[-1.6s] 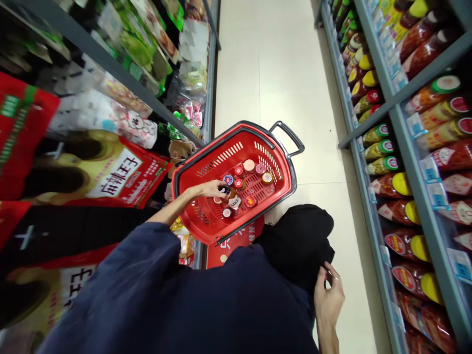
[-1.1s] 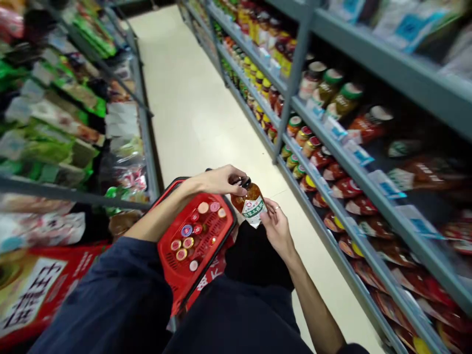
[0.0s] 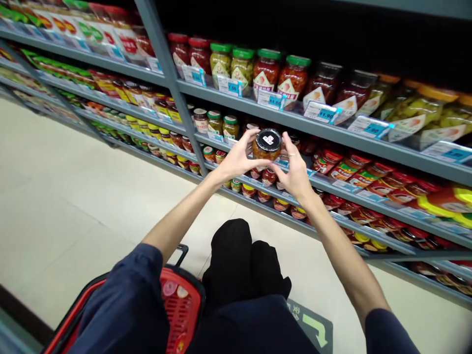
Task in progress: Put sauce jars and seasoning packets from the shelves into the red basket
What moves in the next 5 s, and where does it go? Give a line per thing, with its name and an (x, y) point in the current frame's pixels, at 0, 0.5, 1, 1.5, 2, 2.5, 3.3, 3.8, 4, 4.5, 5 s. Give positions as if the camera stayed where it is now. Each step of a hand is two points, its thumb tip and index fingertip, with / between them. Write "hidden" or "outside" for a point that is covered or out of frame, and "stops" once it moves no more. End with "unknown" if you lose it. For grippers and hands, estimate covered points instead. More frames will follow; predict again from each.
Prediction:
black-lidded chili sauce jar with white and green label: (267, 147) (271, 141) (272, 137) (274, 140) (275, 138) (272, 143) stops
left hand: (271, 167)/(266, 132) (274, 154)/(271, 124) (272, 147)/(270, 122) (274, 142)/(271, 127) (275, 137)/(274, 124) (272, 147)/(276, 127) (274, 143)/(276, 130) (274, 154)/(276, 149) (275, 159)/(276, 156) (261, 158)/(262, 151) (260, 152)/(261, 149)
right hand: (269, 165)/(284, 134) (275, 153)/(277, 134) (272, 147)/(279, 128) (275, 143)/(284, 129) (276, 141)/(286, 128) (284, 145)/(293, 130) (292, 151)/(302, 136) (296, 161)/(300, 156) (288, 164)/(290, 164) (285, 164)/(288, 160) (264, 156)/(263, 151)

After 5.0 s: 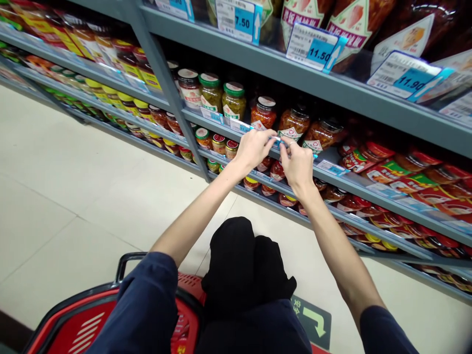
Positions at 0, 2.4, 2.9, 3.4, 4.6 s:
red-lidded jar of green pickled peppers: hidden hidden (343, 309) (335, 313) (369, 251)
right hand: (282, 145)/(280, 137) (283, 324)/(274, 298) outside/(336, 289) (340, 353)/(343, 299) (403, 313)/(384, 274)

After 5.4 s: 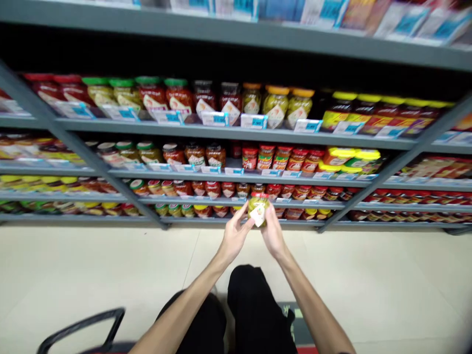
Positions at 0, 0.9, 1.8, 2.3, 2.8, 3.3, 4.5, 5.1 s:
red-lidded jar of green pickled peppers: (258, 209) (267, 207) (254, 206) (262, 215) (269, 224) (278, 242) outside outside
left hand: (255, 217)/(249, 200) (262, 215)/(260, 197) (247, 215)/(248, 197) unknown
right hand: (269, 205)/(264, 194) (273, 207)/(270, 197) (259, 207)/(262, 197) unknown

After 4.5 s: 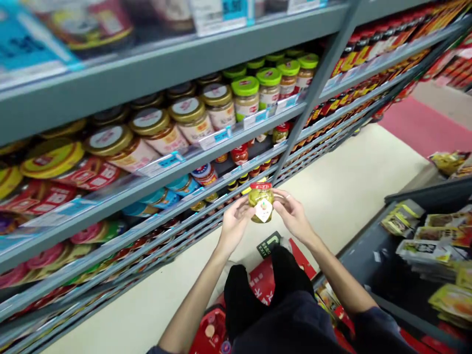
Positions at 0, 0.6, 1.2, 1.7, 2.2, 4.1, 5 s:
red-lidded jar of green pickled peppers: (260, 203) (292, 158) (269, 137) (268, 140) (269, 139) (280, 137) hidden
left hand: (256, 210)/(252, 198) (300, 167)/(281, 158) (277, 146)/(263, 137) (275, 149)/(264, 142) (276, 149)/(265, 142) (278, 138)/(270, 130) (250, 351)/(247, 353)
right hand: (273, 206)/(268, 193) (302, 164)/(293, 147) (276, 143)/(271, 127) (276, 146)/(269, 136) (291, 146)/(285, 141) (280, 134)/(276, 138) (296, 265)/(297, 265)

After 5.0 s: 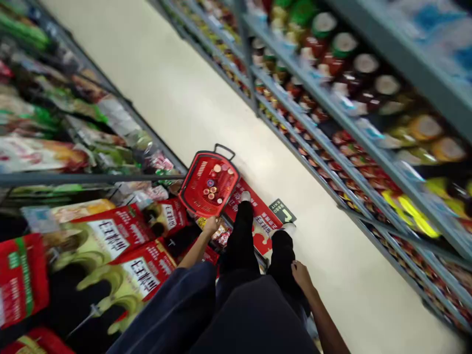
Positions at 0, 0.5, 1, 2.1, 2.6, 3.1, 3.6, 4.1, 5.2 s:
red-lidded jar of red chili sauce: hidden (223, 186) (217, 181) hidden hidden outside outside (301, 229) (363, 115)
left hand: (225, 221)/(222, 217) (224, 189)/(222, 189) (224, 179)/(224, 180) unknown
right hand: (292, 263)/(289, 261) (257, 223)/(263, 218) (255, 216)/(258, 213) unknown

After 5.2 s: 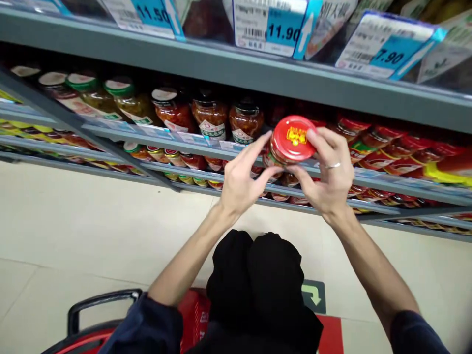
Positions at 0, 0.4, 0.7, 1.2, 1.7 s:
red-lidded jar of red chili sauce: (291, 144) (283, 127) (281, 128) (281, 128) (278, 133)
left hand: (283, 168)/(274, 133) (277, 144)/(272, 114) (281, 145)/(274, 108) (277, 145)/(279, 121) (260, 152)/(262, 150)
right hand: (296, 177)/(308, 129) (289, 152)/(293, 113) (284, 149)/(290, 115) (285, 149)/(291, 117) (288, 156)/(287, 155)

